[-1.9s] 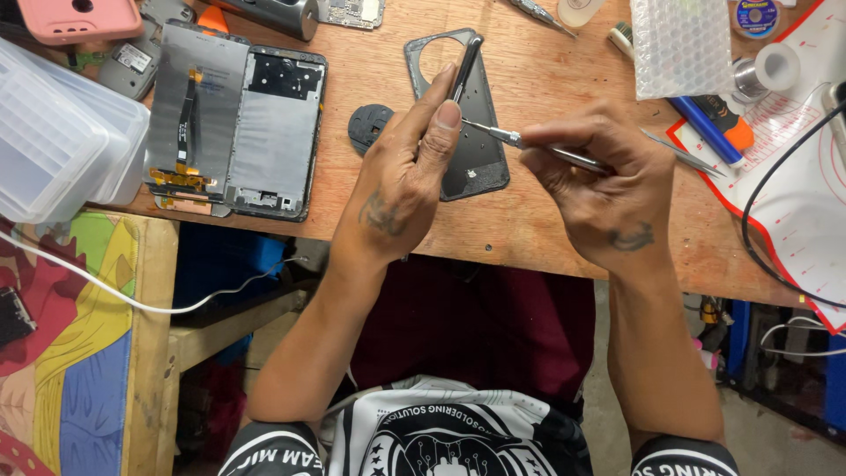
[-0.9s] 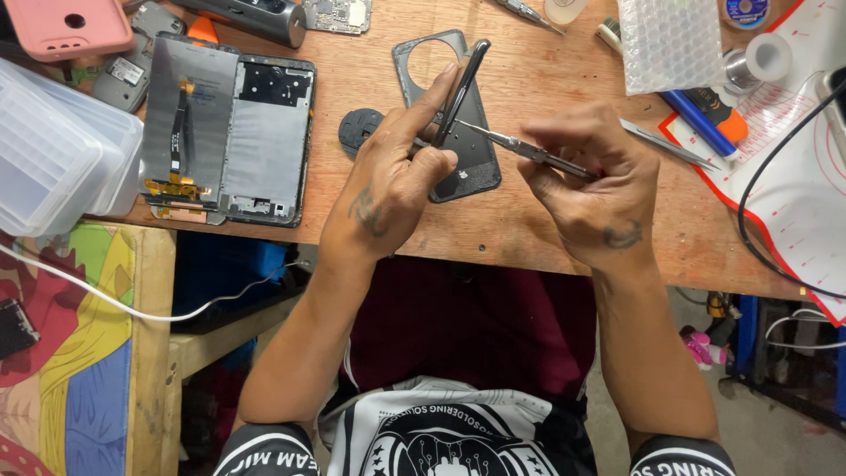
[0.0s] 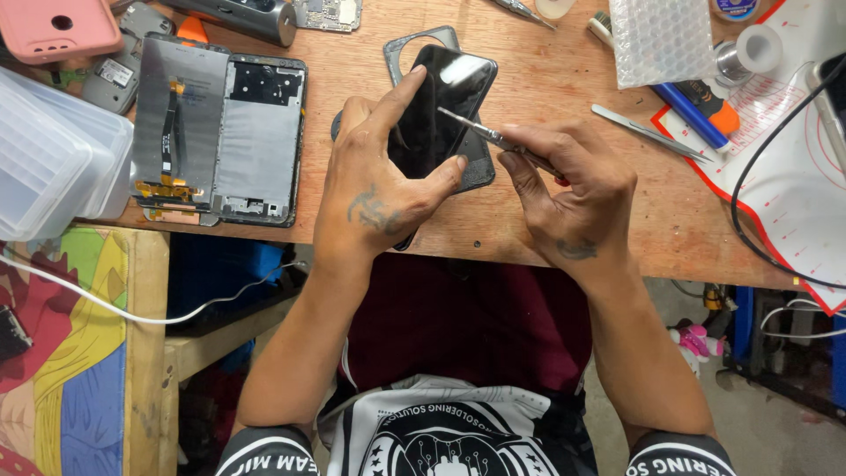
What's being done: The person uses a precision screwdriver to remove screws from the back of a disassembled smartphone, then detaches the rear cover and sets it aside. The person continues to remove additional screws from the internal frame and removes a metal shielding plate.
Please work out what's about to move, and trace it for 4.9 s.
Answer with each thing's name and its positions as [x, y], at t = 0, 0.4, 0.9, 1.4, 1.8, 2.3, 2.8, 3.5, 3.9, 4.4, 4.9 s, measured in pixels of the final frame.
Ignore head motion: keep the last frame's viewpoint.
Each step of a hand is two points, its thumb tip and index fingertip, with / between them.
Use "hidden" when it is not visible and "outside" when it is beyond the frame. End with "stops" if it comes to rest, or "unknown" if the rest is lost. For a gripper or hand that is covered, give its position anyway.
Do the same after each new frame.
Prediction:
opened smartphone: [428, 135] [426, 138] [400, 142] [431, 204] [422, 196] [417, 190] [420, 195] [416, 200] [417, 201] [416, 203] [416, 209]
red-capped precision screwdriver: [506, 144] [534, 123] [526, 120] [556, 125] [586, 95] stops
black plastic phone midframe: hidden hidden [403, 142] [429, 203] [421, 195] [413, 189] [419, 196] [555, 96] [540, 107] [512, 109] [508, 109]
silver phone battery: hidden hidden [396, 182] [425, 237] [422, 224] [420, 219] [424, 222] [419, 230] [420, 230] [417, 233] [416, 240]
left hand: [459, 169]/[417, 68] [455, 168]/[414, 71] [396, 134]/[415, 79] [381, 202]/[460, 182] [358, 178]/[460, 171] [355, 178]/[442, 152] [358, 182]/[447, 163] [357, 186]/[449, 168] [361, 186]/[449, 174] [362, 189]/[449, 177] [361, 194]/[448, 179]
right hand: [502, 157]/[509, 132] [534, 137]/[553, 112] [518, 134]/[523, 121] [544, 129]/[560, 122] [471, 236]/[488, 215] [437, 293]/[437, 258] [443, 313]/[439, 260] [537, 218]/[552, 172] [537, 205]/[544, 160] [533, 205]/[529, 163] [603, 146]/[621, 109]

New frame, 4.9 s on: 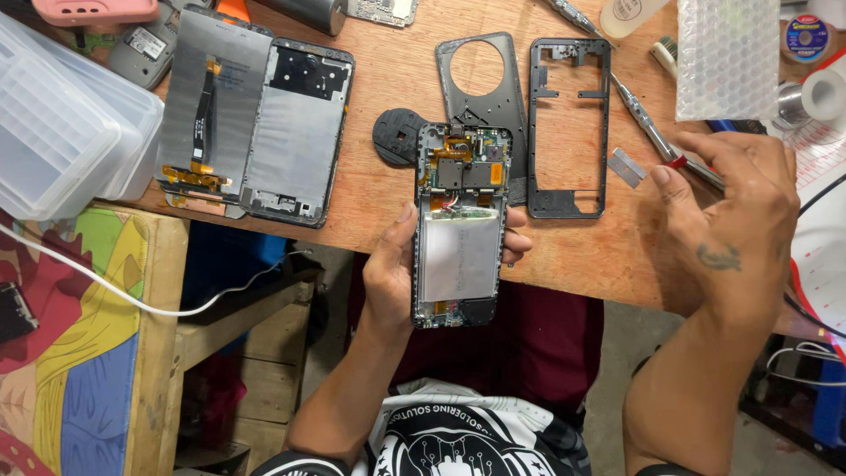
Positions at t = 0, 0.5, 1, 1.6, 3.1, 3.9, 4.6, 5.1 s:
opened smartphone: [461, 225] [469, 230] [464, 223] [470, 223] [473, 222] [473, 221] [440, 169] [451, 208]
red-capped precision screwdriver: [645, 122] [653, 125] [767, 146] [588, 212] [596, 174] [616, 173] [656, 167] [596, 195]
silver phone battery: [459, 257] [464, 264] [460, 256] [469, 254] [471, 253] [472, 251] [438, 205] [448, 240]
left hand: [406, 203]/[497, 196] [409, 214]/[499, 203] [409, 209]/[494, 200] [427, 208]/[496, 199] [441, 212]/[493, 194] [438, 209]/[497, 202] [398, 140]/[469, 129] [396, 185]/[481, 176]
right hand: [655, 175]/[682, 141] [670, 151]/[681, 149] [790, 156]/[781, 161] [591, 212]/[657, 202] [577, 187]/[643, 130] [604, 176]/[673, 145] [646, 177]/[705, 173] [588, 198]/[646, 183]

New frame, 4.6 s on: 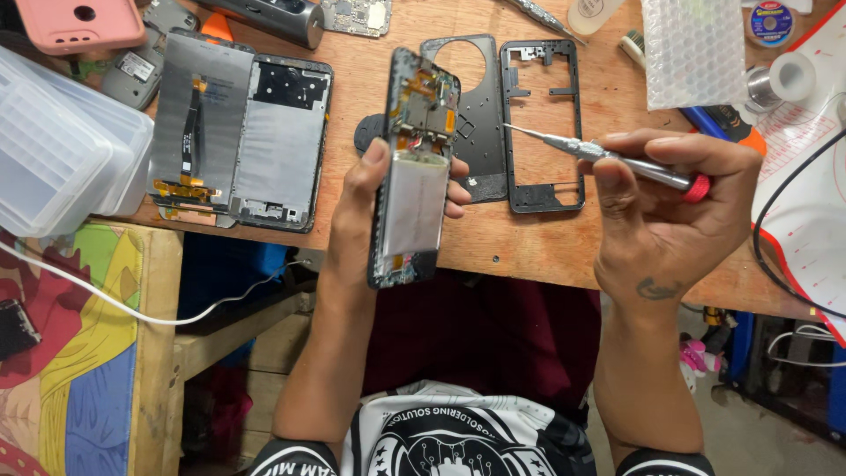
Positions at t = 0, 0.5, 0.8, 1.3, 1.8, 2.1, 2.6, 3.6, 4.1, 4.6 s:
opened smartphone: [415, 172] [429, 209] [433, 214] [433, 215] [430, 216] [432, 216] [431, 216] [427, 216] [429, 213] [452, 188]
red-capped precision screwdriver: [611, 157] [558, 187] [565, 184] [559, 170] [570, 163] [562, 168] [562, 167] [536, 155] [554, 150] [627, 152]
silver phone battery: [415, 206] [428, 240] [429, 246] stops
left hand: [370, 145]/[442, 134] [375, 189]/[456, 178] [382, 198]/[461, 188] [384, 200]/[463, 189] [378, 197]/[458, 185] [379, 198]/[457, 185] [383, 198]/[458, 186] [392, 201]/[454, 193] [394, 199]/[453, 193] [470, 204]/[449, 134]
right hand: [604, 168]/[661, 162] [553, 191]/[607, 174] [553, 184]/[612, 173] [547, 175]/[606, 161] [558, 164]/[621, 153] [548, 167]/[606, 156] [548, 167]/[604, 156] [527, 152]/[573, 117] [545, 148]/[589, 116] [613, 169]/[657, 162]

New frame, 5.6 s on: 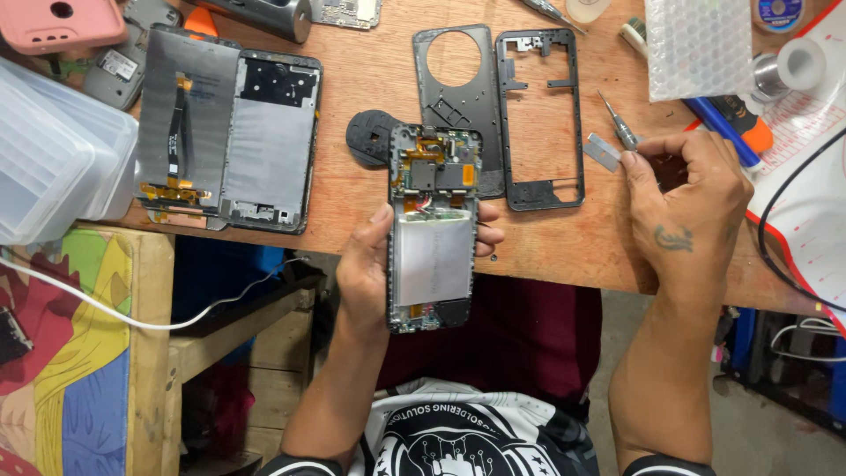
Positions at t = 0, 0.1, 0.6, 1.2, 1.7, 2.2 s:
opened smartphone: [434, 227] [436, 229] [452, 229] [450, 224] stops
silver phone battery: [435, 259] [437, 261] [450, 260] [448, 259] [460, 259] [448, 261]
left hand: [379, 208]/[466, 195] [385, 206]/[471, 193] [398, 212]/[437, 201] [406, 210]/[466, 209] [403, 204]/[455, 201] [398, 200]/[440, 204]
right hand: [632, 156]/[649, 157] [633, 158]/[648, 153] [459, 258]/[480, 213] [444, 303]/[484, 212] [476, 253]/[489, 203] [468, 264]/[487, 217]

